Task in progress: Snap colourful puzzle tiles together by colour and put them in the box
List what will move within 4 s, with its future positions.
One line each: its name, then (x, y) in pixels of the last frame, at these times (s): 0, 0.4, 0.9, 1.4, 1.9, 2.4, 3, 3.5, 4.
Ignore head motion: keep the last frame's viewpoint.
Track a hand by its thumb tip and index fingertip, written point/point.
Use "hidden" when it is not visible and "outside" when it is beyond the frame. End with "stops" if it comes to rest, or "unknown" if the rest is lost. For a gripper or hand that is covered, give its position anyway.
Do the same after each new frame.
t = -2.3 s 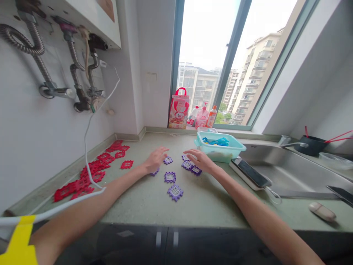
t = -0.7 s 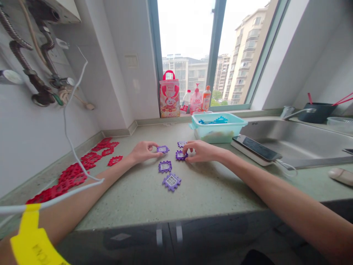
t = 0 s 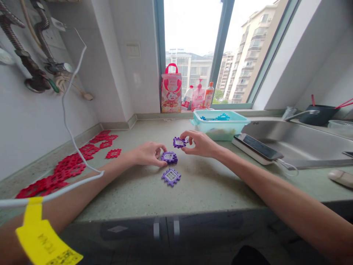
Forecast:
dark purple square tile: (179, 142) (170, 155) hidden hidden hidden hidden hidden hidden hidden
light purple square tile: hidden hidden (184, 143) (167, 149) hidden hidden hidden hidden hidden
purple square tile: (171, 177) (171, 177) (171, 177) (171, 177) (171, 173) (176, 140) (174, 153) hidden hidden
stack of purple tiles: (170, 158) (173, 159) (167, 152) (168, 152) (167, 149) (176, 157) (175, 158) (176, 157) (185, 134)
left hand: (165, 165)/(166, 156) (168, 164)/(168, 154) (164, 158)/(164, 150) (166, 158)/(163, 152) (165, 157)/(164, 149) (173, 166)/(170, 156) (154, 137)/(155, 144) stops
right hand: (183, 150)/(181, 142) (176, 156)/(173, 150) (186, 144)/(184, 143) (170, 151)/(170, 147) (174, 187)/(162, 176) (175, 146)/(171, 137) (179, 167)/(171, 153) (180, 165)/(171, 154) (189, 140)/(183, 133)

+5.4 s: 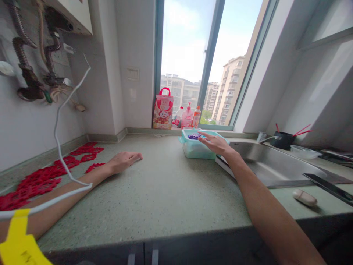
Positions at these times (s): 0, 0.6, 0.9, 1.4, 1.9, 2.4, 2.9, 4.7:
pile of red tiles: (50, 176) (50, 176) (50, 176) (50, 176) (50, 176) (72, 170) (80, 165) (124, 165)
left hand: (141, 154)/(141, 160) (142, 155)/(141, 160) (142, 156)/(141, 161) (143, 163)/(142, 162) (42, 206)/(68, 177) (82, 168)/(83, 152) (104, 150)/(98, 144) (127, 150)/(129, 150)
right hand: (198, 139)/(198, 133) (197, 138)/(195, 137) (194, 141)/(193, 140) (182, 150)/(177, 149) (164, 179)/(156, 181) (163, 183)/(155, 182) (163, 183)/(154, 180) (166, 175)/(160, 173)

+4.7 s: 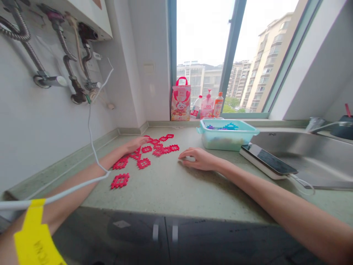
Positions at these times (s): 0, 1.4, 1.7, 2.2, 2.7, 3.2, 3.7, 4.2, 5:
red square tile: (174, 148) (185, 148) (185, 149) (187, 148) (181, 156) (175, 159) (174, 159) (177, 160) hidden
pile of red tiles: (146, 152) (161, 147) (162, 147) (160, 141) stops
left hand: (148, 140)/(150, 140) (157, 163)/(164, 149) (156, 160)/(163, 151) (157, 162)/(164, 152) (162, 174)/(172, 159) (162, 173)/(170, 158) (157, 166)/(164, 151) (158, 166)/(165, 154) (159, 168)/(165, 151)
right hand: (183, 163)/(178, 161) (182, 152)/(183, 148) (186, 153)/(184, 150) (187, 153)/(183, 148) (180, 160)/(177, 158) (173, 164)/(171, 159) (175, 159)/(171, 157) (183, 154)/(180, 153) (175, 163)/(174, 159)

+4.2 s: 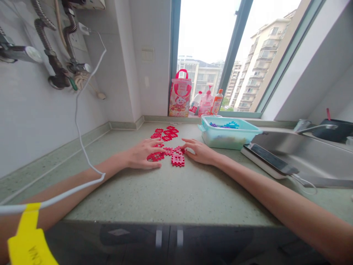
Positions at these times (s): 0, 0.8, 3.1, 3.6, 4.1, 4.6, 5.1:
stack of red square tiles: (178, 160) (177, 160) (174, 148) (168, 148) (172, 147) (168, 154) (165, 159)
left hand: (160, 166)/(167, 153) (161, 168)/(166, 149) (159, 167)/(158, 165) (146, 143)/(150, 143) (153, 150)/(158, 148) (156, 151)/(159, 149) (150, 148)/(156, 145)
right hand: (185, 152)/(181, 151) (179, 163)/(178, 158) (176, 155)/(176, 151) (171, 152)/(168, 148) (173, 152)/(171, 147) (167, 160)/(166, 155) (164, 166)/(166, 159)

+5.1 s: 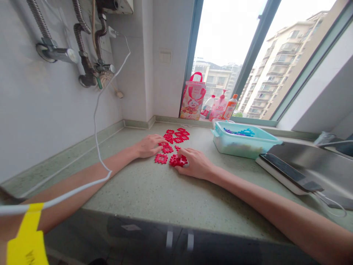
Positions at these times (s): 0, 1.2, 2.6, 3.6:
stack of red square tiles: (178, 160) (181, 154) (176, 152) (253, 119)
red square tile: (161, 159) (161, 159) (172, 157) hidden
left hand: (163, 148)/(168, 145) (166, 153)/(173, 151) (157, 141)/(158, 138) (161, 136)/(153, 129)
right hand: (177, 167)/(179, 160) (178, 161)/(180, 153) (175, 158)/(176, 150) (247, 122)/(253, 115)

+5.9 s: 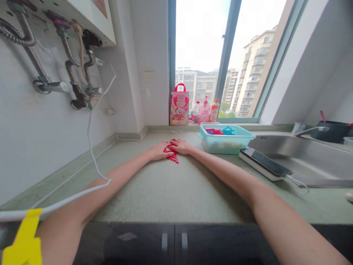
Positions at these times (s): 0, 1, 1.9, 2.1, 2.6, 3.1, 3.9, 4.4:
pile of red tiles: (172, 149) (163, 160) (164, 157) (166, 157) hidden hidden (158, 160) (158, 160)
red window-pattern tile: hidden (198, 168) (193, 160) (191, 159) (189, 155) (185, 167) (188, 167) (193, 147)
small stack of red tiles: hidden (182, 164) (182, 164) (182, 164) (182, 164) (186, 171) (186, 170) (191, 151)
left hand: (174, 154)/(171, 145) (167, 164)/(172, 159) (168, 162)/(170, 156) (174, 167)/(173, 160) (180, 174)/(184, 167) (180, 174)/(182, 166) (154, 144)/(154, 150) (154, 144)/(154, 151)

